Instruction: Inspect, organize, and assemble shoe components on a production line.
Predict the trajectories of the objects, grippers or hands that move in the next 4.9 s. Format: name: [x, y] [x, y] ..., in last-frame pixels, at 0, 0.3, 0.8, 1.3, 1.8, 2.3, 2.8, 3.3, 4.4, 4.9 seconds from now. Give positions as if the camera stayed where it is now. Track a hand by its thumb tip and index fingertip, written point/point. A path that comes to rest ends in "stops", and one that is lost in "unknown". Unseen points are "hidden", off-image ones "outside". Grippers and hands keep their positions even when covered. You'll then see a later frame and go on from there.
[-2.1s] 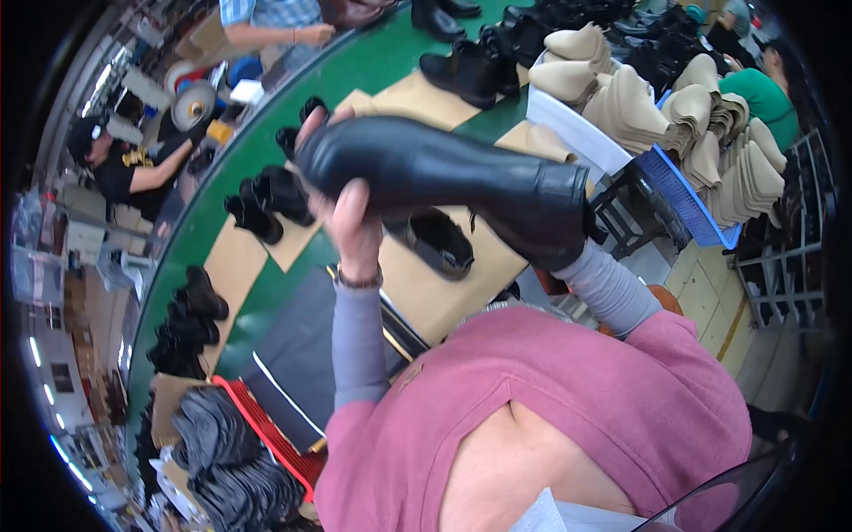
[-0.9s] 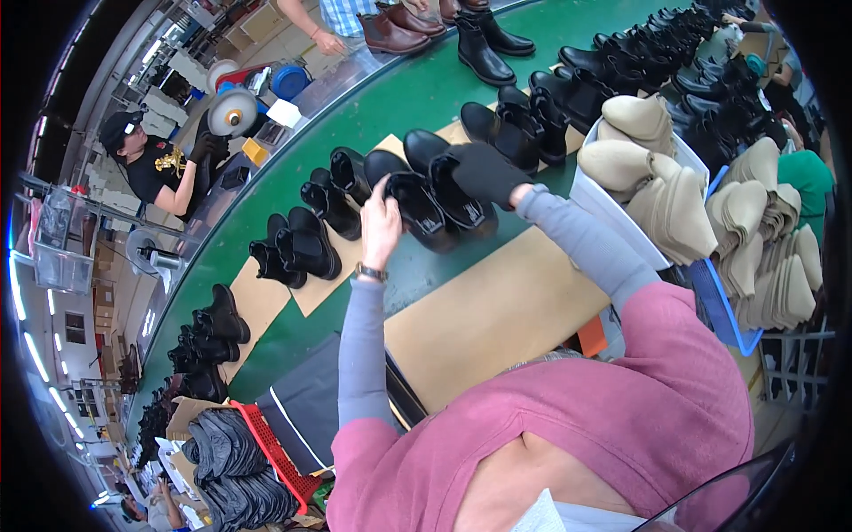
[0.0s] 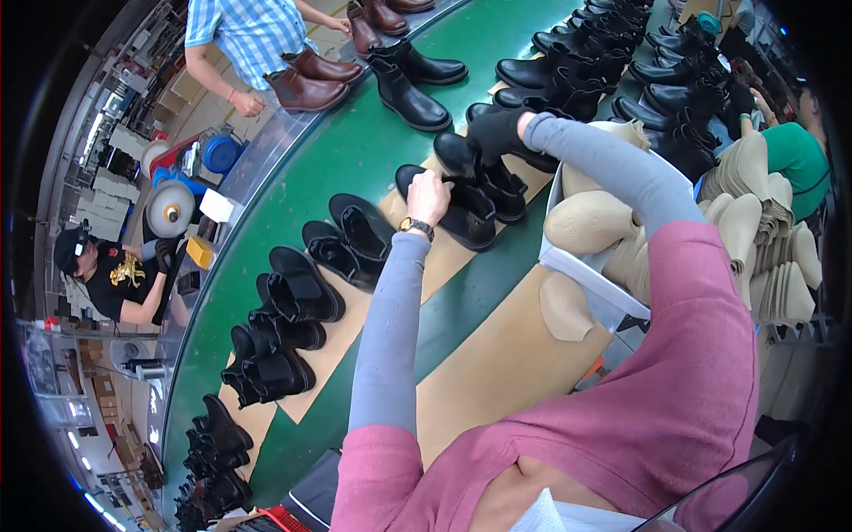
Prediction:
black ankle boot: [455, 213] [459, 216] [461, 210] [422, 206] [382, 208] stops
black ankle boot: [485, 182] [490, 184] [491, 180] [446, 178] [427, 183] stops
black ankle boot: [513, 137] [513, 137] [513, 137] [513, 137] [513, 137] [509, 127] [456, 95] [426, 465] [440, 437] [439, 426]
black ankle boot: [532, 104] [532, 104] [532, 104] [532, 104] [532, 104] [510, 99] [469, 47] [403, 408] [461, 412] [466, 406]
left hand: [452, 184]/[441, 180] [451, 189]/[441, 186] [449, 190]/[440, 190] [405, 178]/[396, 179] [480, 328]/[468, 302] [485, 355]/[468, 336] [486, 356]/[468, 338] [363, 410]/[353, 394] [432, 416]/[433, 423] [426, 415]/[424, 431]
right hand: [492, 161]/[476, 153] [482, 171]/[469, 167] [479, 171]/[478, 164] [427, 161]/[421, 154] [557, 89]/[560, 85] [542, 120]/[541, 118] [491, 64]/[494, 64] [496, 335]/[482, 326] [466, 378]/[465, 380] [449, 392]/[455, 380]

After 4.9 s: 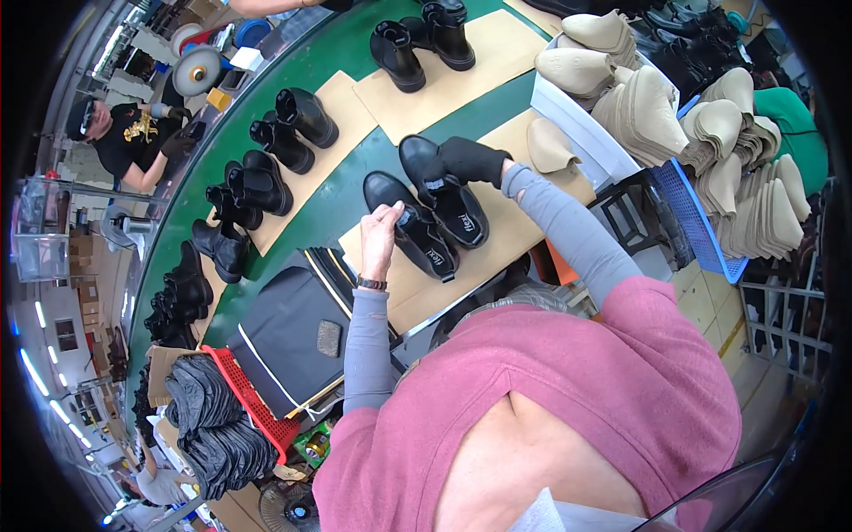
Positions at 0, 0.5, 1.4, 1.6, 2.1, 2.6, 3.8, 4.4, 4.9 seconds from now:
beige molded shoe insert: hidden hidden hidden hidden hidden hidden [729, 126] [750, 123] [744, 85]
left hand: [401, 204]/[395, 226] [399, 203]/[397, 225] [398, 204]/[400, 211] [401, 203]/[402, 214] [403, 204]/[406, 211] [406, 223]/[405, 217] [709, 141]/[708, 140] [735, 112]/[738, 110] [717, 35]/[722, 40]
right hand: [429, 181]/[437, 179] [441, 177]/[427, 183] [419, 189]/[420, 188] [410, 204]/[413, 200] [415, 198]/[414, 198] [426, 205]/[422, 200] [731, 225]/[728, 218] [727, 225]/[729, 219] [736, 208]/[737, 192]

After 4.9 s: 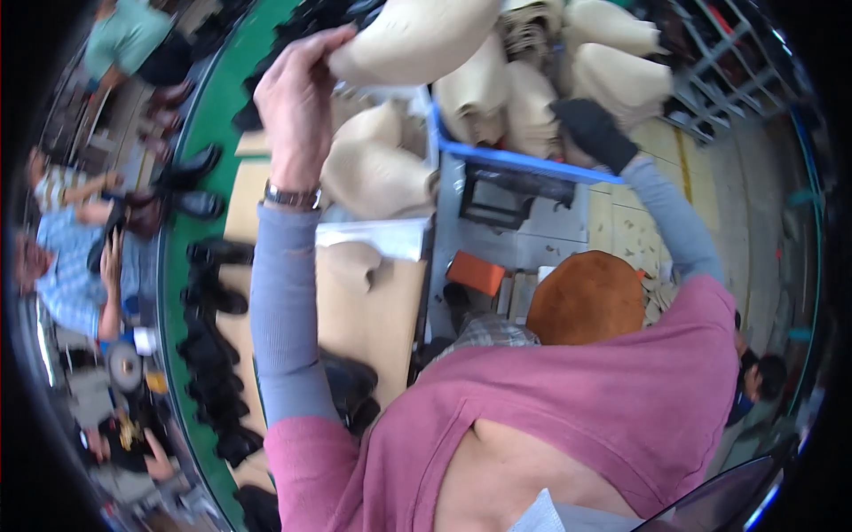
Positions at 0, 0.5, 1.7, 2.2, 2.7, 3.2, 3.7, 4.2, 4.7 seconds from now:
beige molded shoe insert: [419, 36] [142, 330] [330, 501] [317, 507] [290, 509] [279, 516] [262, 528] [258, 509] [270, 503]
beige molded shoe insert: [532, 109] [454, 192] [345, 324] stops
black tissue paper sheet: hidden hidden [320, 503] [328, 501] [308, 517] [318, 512] [265, 499] [256, 492] [275, 498]
left hand: [324, 39]/[340, 27] [158, 352]/[140, 322] [363, 492]/[341, 497] [330, 513]/[322, 511] [321, 524]/[313, 521] outside outside/[234, 519] [257, 521]/[229, 500] [255, 504]/[245, 490]
right hand: [569, 124]/[555, 110] [494, 187]/[470, 169] [351, 491]/[340, 498] [345, 506]/[334, 511] [342, 530]/[319, 528] outside/[306, 521] [300, 529]/outside [266, 490]/[248, 474] [293, 516]/[249, 490]

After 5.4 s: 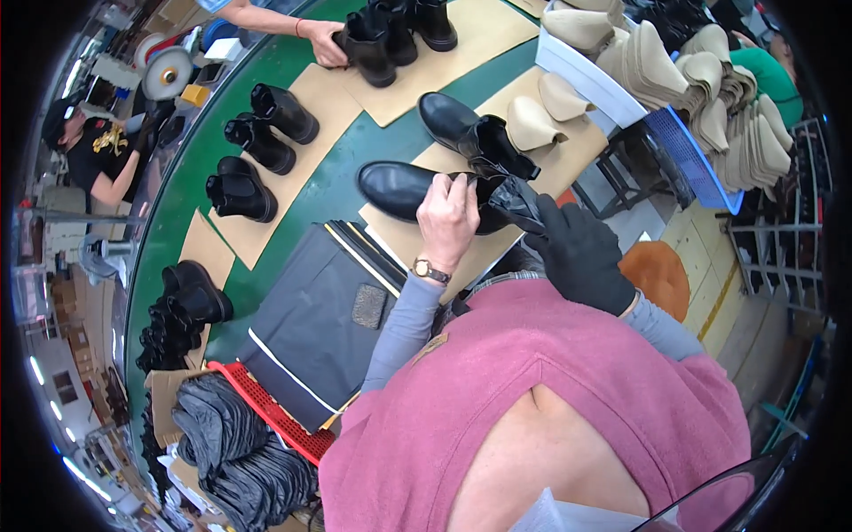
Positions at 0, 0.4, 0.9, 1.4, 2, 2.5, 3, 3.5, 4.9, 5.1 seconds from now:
black ankle boot: [423, 194] [424, 205] [444, 219] [407, 285] [409, 193] [437, 191] [436, 182] [426, 180] stops
beige molded shoe insert: [532, 125] [532, 125] [532, 125] [532, 125] [532, 125] [532, 125] [532, 125] [519, 96] [301, 316] [287, 312]
black tissue paper sheet: [317, 323] [317, 323] [317, 323] [317, 323] [317, 323] [317, 323] [317, 323] [317, 323] [322, 307] [311, 300]
small grey rectangular block: [369, 306] [369, 306] [369, 306] [369, 306] [369, 306] [369, 306] [369, 306] [369, 306] [366, 327] hidden
left hand: [469, 186]/[463, 179] [484, 207]/[475, 196] [440, 220]/[381, 184] [392, 514]/[209, 494] [270, 319]/[206, 118] [288, 245]/[270, 101] [407, 184]/[411, 177] [402, 195]/[392, 180] [315, 332]/[314, 338] [303, 326]/[304, 333]
right hand: [534, 242]/[543, 201] [533, 242]/[527, 216] [464, 240]/[450, 221] [423, 232]/[388, 207] [462, 216]/[410, 184] [491, 231]/[451, 203] [512, 149]/[489, 135] [559, 119]/[545, 102] [382, 318]/[364, 322] [358, 326]/[340, 325]

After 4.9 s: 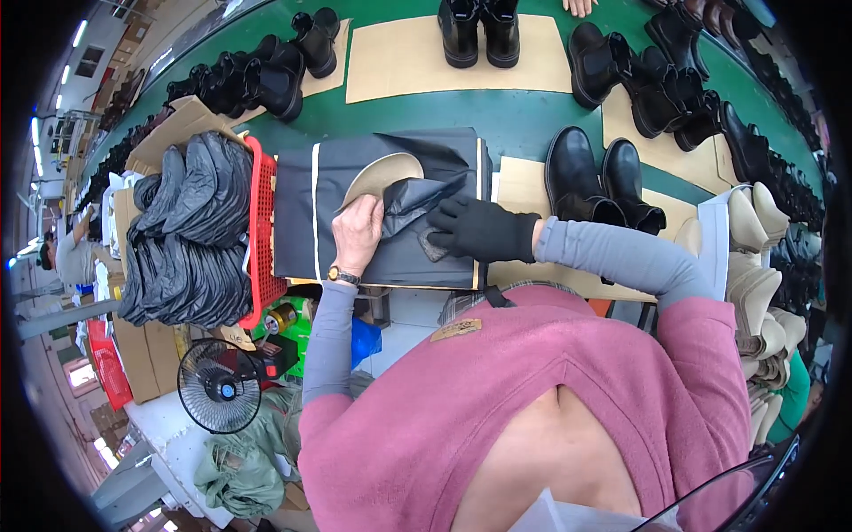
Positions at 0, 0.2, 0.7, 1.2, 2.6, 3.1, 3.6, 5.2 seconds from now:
black ankle boot: [630, 190] [630, 190] [630, 190] [630, 190] [630, 190] [630, 190] [630, 190] [638, 222]
beige molded shoe insert: [382, 178] [372, 163] [357, 165] [517, 38] [691, 134] [701, 181] [700, 180] [694, 283]
black tissue paper sheet: [419, 193] [412, 178] [413, 173] [486, 114] [654, 153] [648, 159] [669, 174] [685, 280]
left hand: [382, 202]/[376, 206] [377, 188]/[370, 193] [359, 202]/[361, 179] [490, 166]/[487, 123] [709, 104]/[701, 62] [728, 211]/[695, 104] [745, 178]/[721, 96] [640, 250]/[648, 260]
right hand: [453, 249]/[436, 238] [424, 234]/[411, 219] [377, 219]/[377, 195] [548, 182]/[565, 103] [715, 242]/[711, 196] [711, 260]/[727, 201] [732, 265]/[727, 196] [722, 279]/[719, 271]

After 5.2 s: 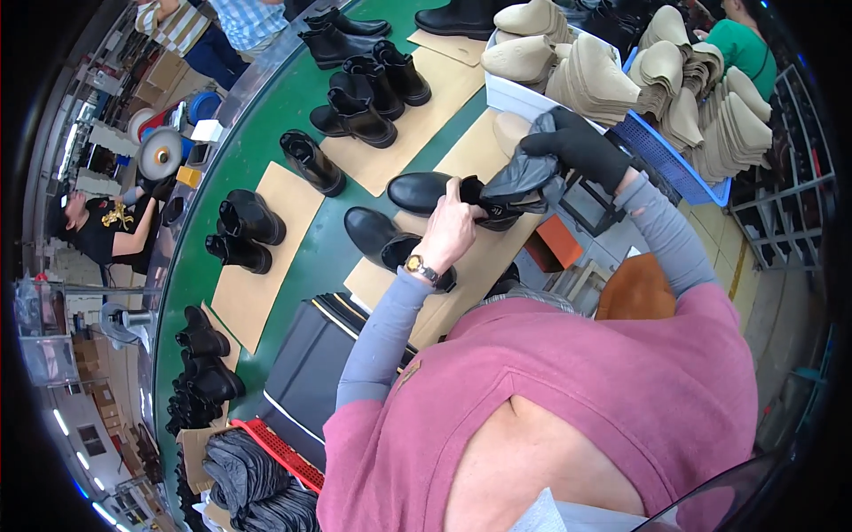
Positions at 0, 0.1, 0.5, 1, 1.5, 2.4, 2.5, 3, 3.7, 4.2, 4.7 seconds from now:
black ankle boot: [402, 73] [402, 73] [402, 73] [402, 73] [402, 73] [402, 73] [402, 73] [402, 73] [402, 73] [386, 60] [383, 67]
black ankle boot: [390, 246] [390, 246] [390, 246] [390, 246] [390, 246] [390, 246] [390, 246] [393, 247] [392, 242] [383, 233] [371, 234]
black ankle boot: [450, 199] [450, 196] [439, 194] [428, 191] [391, 333] [385, 257] [405, 214] [439, 206] [437, 204] [436, 204] [408, 201]
beige molded shoe insert: [519, 180] [514, 173] [476, 196] hidden hidden hidden hidden hidden hidden hidden hidden
black tissue paper sheet: [522, 180] [515, 174] [476, 196] hidden hidden hidden hidden hidden hidden hidden hidden
left hand: [466, 219]/[483, 212] [465, 225]/[484, 217] [462, 218]/[463, 209] [376, 214]/[302, 164] [351, 472]/[285, 470] [354, 376]/[243, 193] [367, 295]/[287, 153] [468, 286]/[447, 259] [457, 274]/[458, 256] [443, 266]/[441, 254] [391, 237]/[387, 225]
right hand: [529, 143]/[527, 136] [513, 157]/[517, 136] [467, 207]/[473, 198] [463, 225]/[443, 209] unknown

